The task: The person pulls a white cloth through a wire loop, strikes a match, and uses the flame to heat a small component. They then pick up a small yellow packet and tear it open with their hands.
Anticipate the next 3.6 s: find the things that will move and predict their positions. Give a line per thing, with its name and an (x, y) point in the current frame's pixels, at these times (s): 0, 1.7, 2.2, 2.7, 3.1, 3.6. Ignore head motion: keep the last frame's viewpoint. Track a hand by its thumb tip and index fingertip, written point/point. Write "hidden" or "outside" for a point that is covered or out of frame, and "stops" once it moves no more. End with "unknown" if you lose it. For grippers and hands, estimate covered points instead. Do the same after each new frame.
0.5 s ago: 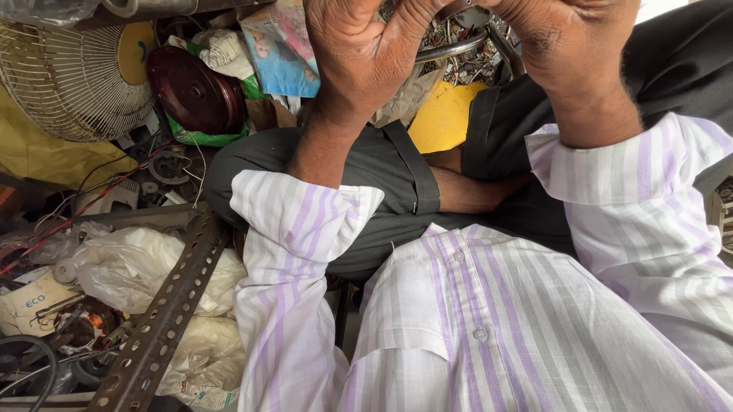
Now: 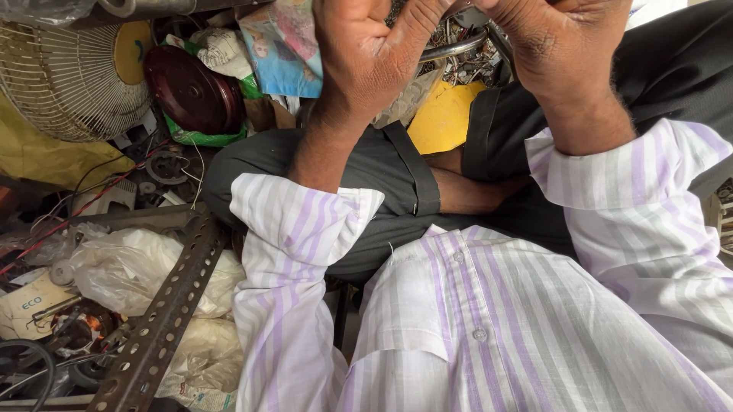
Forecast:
left hand: outside outside outside outside/(411, 6) outside outside
right hand: (487, 1)/(483, 5) outside outside outside outside (445, 5)/(440, 14)

